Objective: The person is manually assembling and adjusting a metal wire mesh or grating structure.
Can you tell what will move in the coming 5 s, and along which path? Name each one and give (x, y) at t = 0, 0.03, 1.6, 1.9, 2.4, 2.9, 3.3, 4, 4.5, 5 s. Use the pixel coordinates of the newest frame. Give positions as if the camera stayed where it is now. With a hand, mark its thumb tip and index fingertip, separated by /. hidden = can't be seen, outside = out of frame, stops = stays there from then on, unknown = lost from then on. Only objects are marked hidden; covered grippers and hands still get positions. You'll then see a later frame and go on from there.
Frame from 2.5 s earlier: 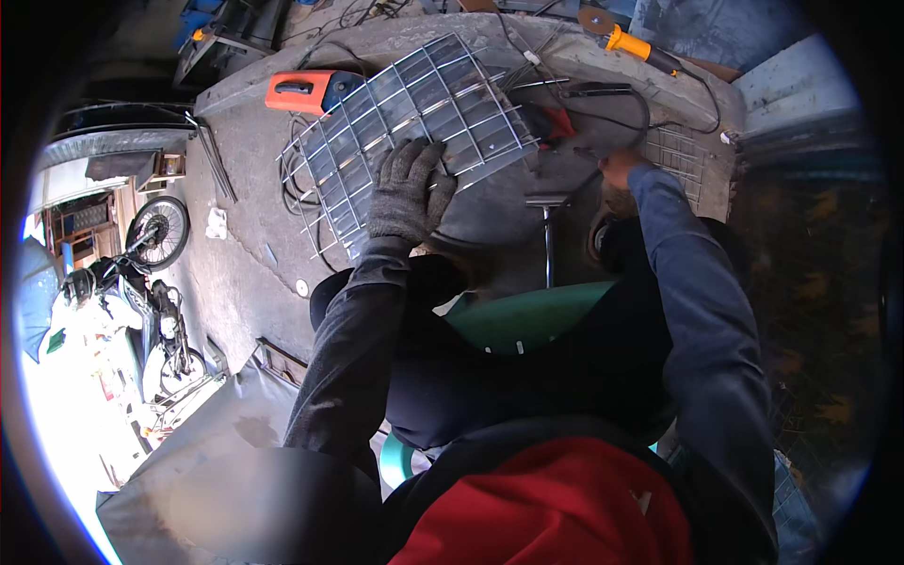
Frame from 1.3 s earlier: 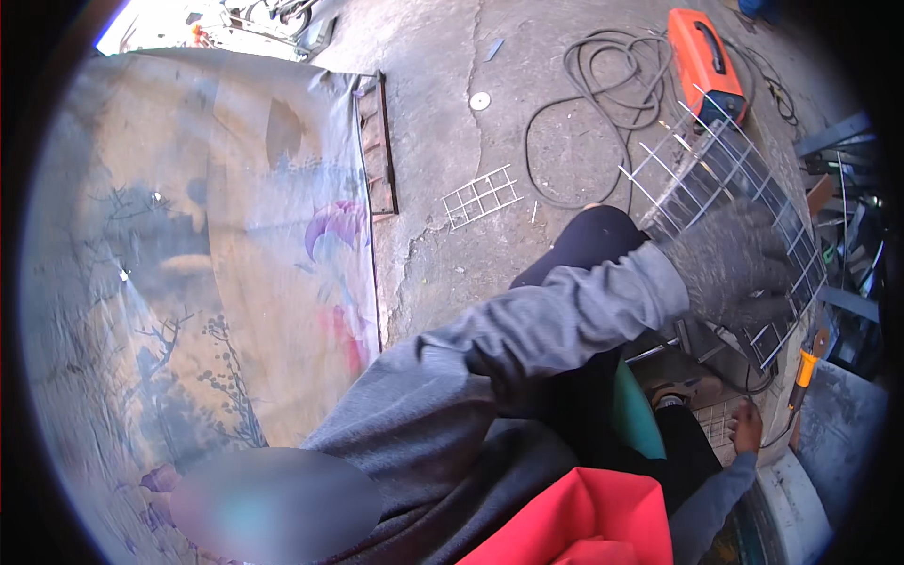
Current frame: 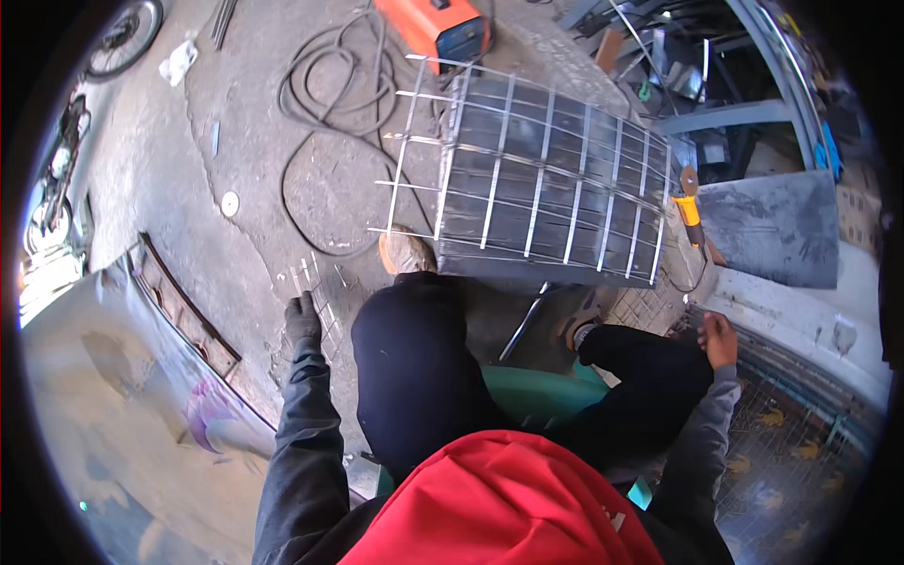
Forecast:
small wire mesh piece: (314, 299) (309, 304) (703, 277) (679, 251) (687, 256) (672, 237) (675, 238) (685, 241) (690, 250) (682, 243)
left hand: (305, 293)/(303, 299) (292, 289)/(293, 296) (595, 293)/(609, 255) (588, 290)/(599, 270) (612, 296)/(615, 283) (610, 289)/(619, 271) (611, 286)/(620, 269) (613, 285)/(621, 268) (607, 278)/(614, 263) (594, 274)/(602, 258)
right hand: (709, 315)/(704, 319) (704, 312)/(700, 315) (644, 312)/(640, 312) (632, 292)/(620, 306) (669, 292)/(646, 291) (653, 273)/(643, 288) (654, 273)/(646, 280) (663, 274)/(655, 277) (662, 276)/(649, 278) (643, 269)/(640, 276)

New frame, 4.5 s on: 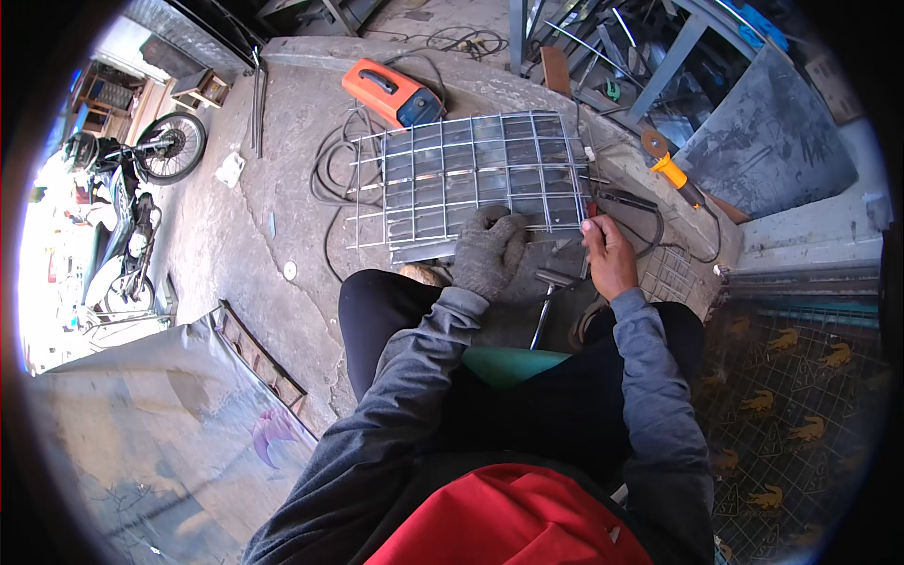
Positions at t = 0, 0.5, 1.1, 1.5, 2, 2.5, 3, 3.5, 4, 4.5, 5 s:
small wire mesh piece: (542, 172) (536, 172) (536, 172) (536, 173) (533, 173) (536, 173) (538, 171) (585, 169) (562, 192) (555, 180) (532, 175)
left hand: (520, 238)/(521, 224) (510, 239)/(511, 224) (506, 237)/(503, 228) (506, 238)/(502, 228) (504, 235)/(503, 226) (508, 237)/(505, 228) (513, 234)/(508, 219) (525, 235)/(526, 226) (537, 232)/(542, 227) (526, 236)/(527, 236) (497, 230)/(491, 225)
right hand: (586, 221)/(586, 232) (569, 223)/(581, 235) (563, 233)/(579, 243) (564, 232)/(578, 241) (563, 232)/(579, 243) (564, 236)/(578, 242) (561, 230)/(562, 220) (575, 218)/(576, 218) (562, 249)/(559, 269) (589, 239)/(591, 241) (562, 230)/(569, 230)

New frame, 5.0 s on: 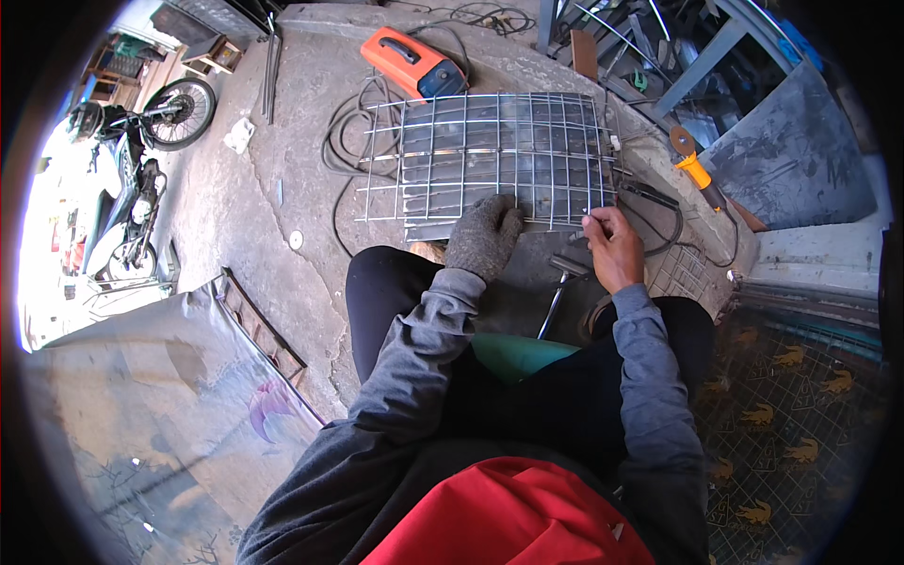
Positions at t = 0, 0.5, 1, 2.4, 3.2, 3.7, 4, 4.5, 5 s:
small wire mesh piece: (561, 160) (559, 161) (560, 161) (570, 158) (561, 153) (514, 141) (528, 160) (554, 161) (554, 161)
left hand: (521, 214)/(513, 207) (523, 214)/(506, 202) (521, 216)/(510, 189) (571, 204)/(551, 162) (564, 219)/(550, 176) (500, 196)/(491, 175) (465, 193)/(478, 181) (510, 207)/(497, 197) (519, 208)/(498, 193)
right hand: (587, 220)/(593, 220) (588, 223)/(599, 223) (586, 224)/(596, 222) (586, 226)/(595, 221) (578, 218)/(583, 216) (532, 245)/(521, 218) (562, 212)/(560, 206) (579, 210)/(580, 205) (580, 214)/(585, 210)

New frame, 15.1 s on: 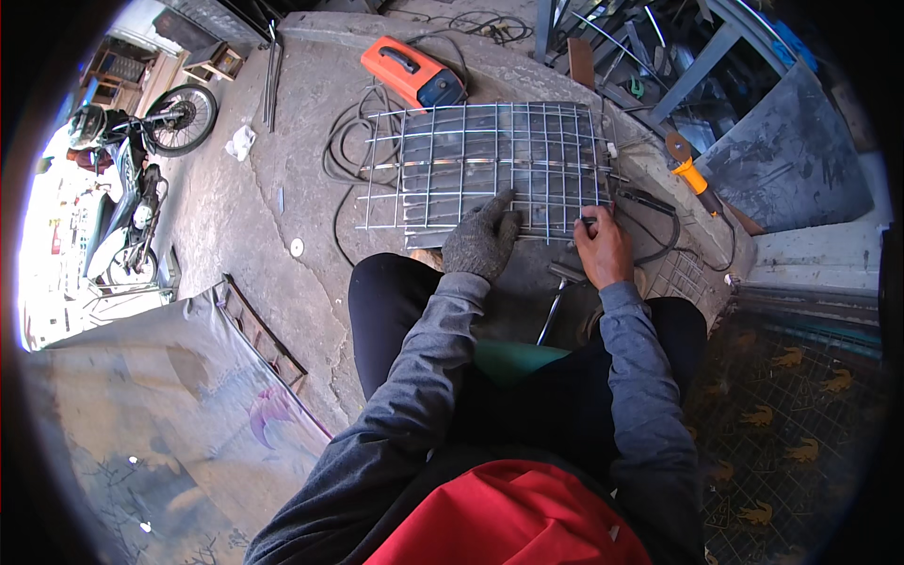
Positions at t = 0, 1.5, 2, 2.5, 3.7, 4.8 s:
right hand: (578, 225)/(587, 215) (577, 226)/(587, 215) (576, 225)/(587, 215) (577, 226)/(587, 215) (578, 226)/(586, 215) (552, 250)/(566, 233)

